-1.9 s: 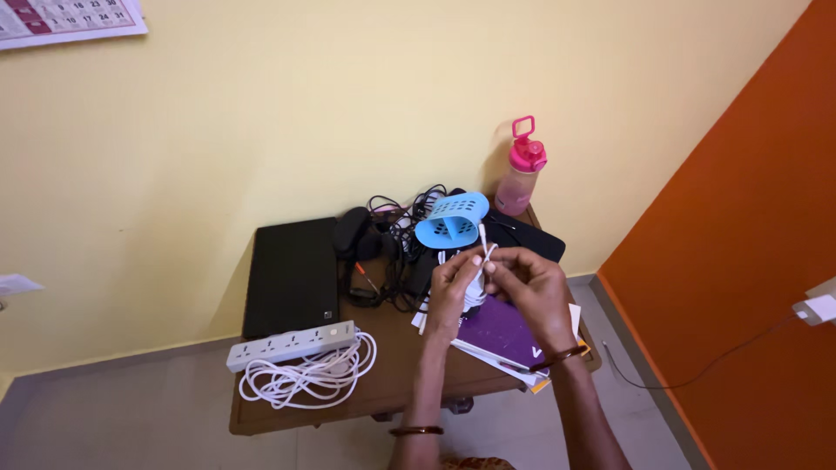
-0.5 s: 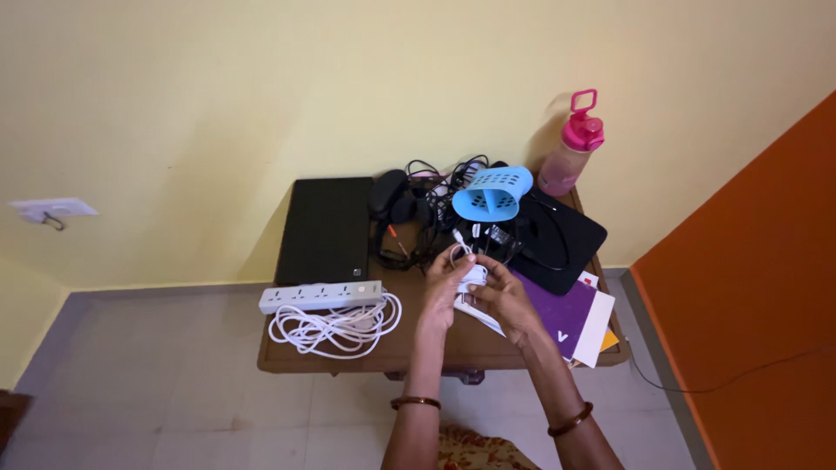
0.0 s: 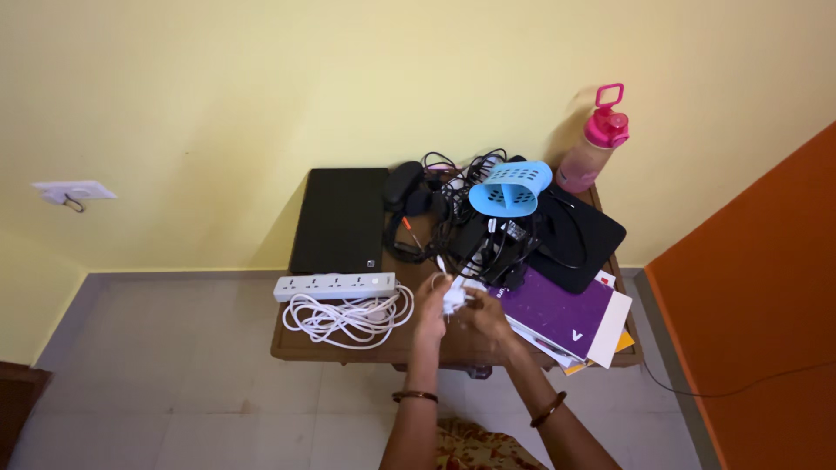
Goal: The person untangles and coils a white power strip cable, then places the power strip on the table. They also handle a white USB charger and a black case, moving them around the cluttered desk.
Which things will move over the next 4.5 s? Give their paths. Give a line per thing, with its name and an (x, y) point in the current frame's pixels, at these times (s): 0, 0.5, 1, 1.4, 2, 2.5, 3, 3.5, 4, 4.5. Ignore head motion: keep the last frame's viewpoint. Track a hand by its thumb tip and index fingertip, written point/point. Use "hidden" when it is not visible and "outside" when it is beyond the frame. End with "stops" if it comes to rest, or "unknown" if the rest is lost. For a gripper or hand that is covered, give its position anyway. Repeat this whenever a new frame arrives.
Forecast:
white USB charger with cable: (455, 298) (432, 331) (434, 327) stops
left hand: (450, 277)/(448, 272) (427, 306)/(430, 307) (448, 300)/(448, 301) (470, 293)/(466, 293) (474, 287)/(456, 279) (468, 268)/(456, 261) (434, 242)/(427, 235) (397, 196)/(398, 201) (398, 176)/(385, 187) (395, 185)/(389, 201)
right hand: (458, 307)/(460, 288) (434, 336)/(436, 321) (434, 332)/(433, 317) (460, 317)/(463, 307) (479, 301)/(478, 285) (488, 259)/(488, 251) (447, 241)/(447, 234) (421, 210)/(418, 203) (419, 192)/(420, 187) (403, 201)/(414, 191)

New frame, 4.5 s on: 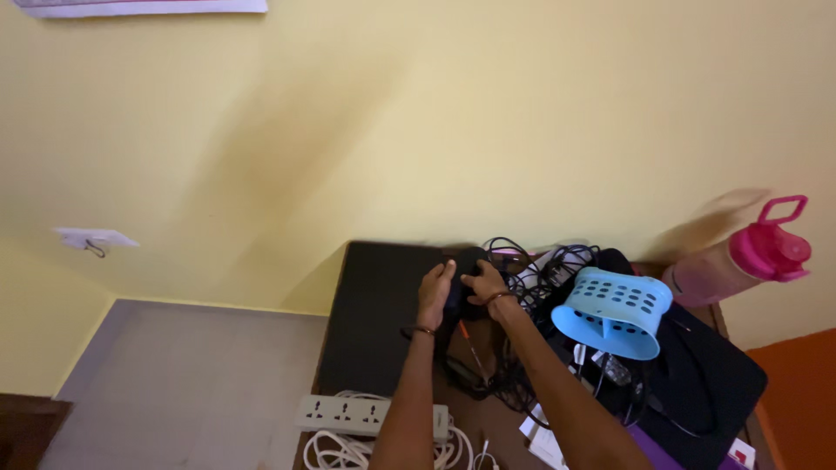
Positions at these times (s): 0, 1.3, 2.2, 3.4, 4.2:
black oval case: (461, 274) (430, 260) (422, 273) stops
blue perforated plastic holder: (613, 312) (617, 307) (614, 302) (619, 309) (477, 288)
black wired headset: (475, 356) (475, 356) (506, 350) (582, 394) (592, 362)
left hand: (453, 260)/(444, 272) (451, 287)/(446, 265) (500, 313)/(490, 293) (573, 351)/(563, 334) (501, 364)/(497, 361)
right hand: (461, 277)/(474, 261) (578, 287)/(575, 269) (659, 323)/(650, 298) (630, 349)/(633, 329) (487, 296)/(474, 296)

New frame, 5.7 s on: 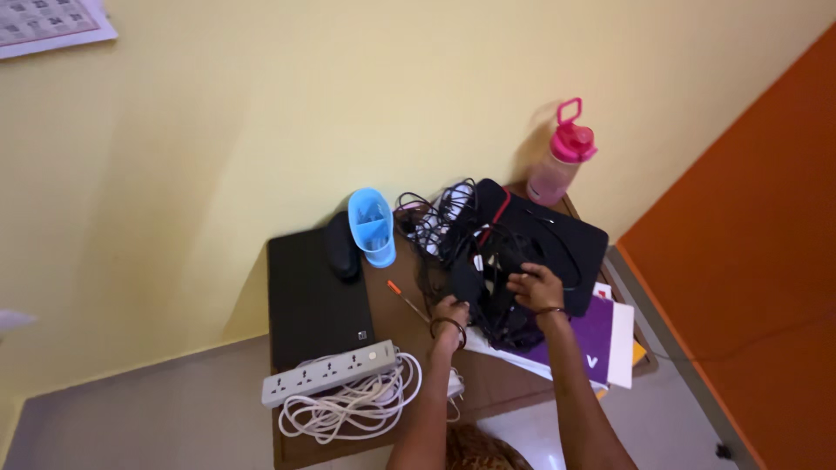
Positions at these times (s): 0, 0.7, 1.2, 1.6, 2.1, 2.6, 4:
black wired headset: (503, 290) (496, 283) (520, 261) (534, 239) (516, 225) (506, 222) (498, 231)
left hand: (467, 301)/(461, 296) (491, 297)/(486, 294) (510, 257)/(504, 250) (505, 237)/(508, 225) (477, 218)/(478, 214) (465, 228)/(471, 230) (469, 216)/(489, 194)
right hand: (523, 275)/(522, 266) (497, 318)/(496, 301) (511, 291)/(512, 283) (534, 261)/(531, 259) (573, 249)/(567, 246) (577, 248)/(574, 229) (548, 249)/(546, 235)

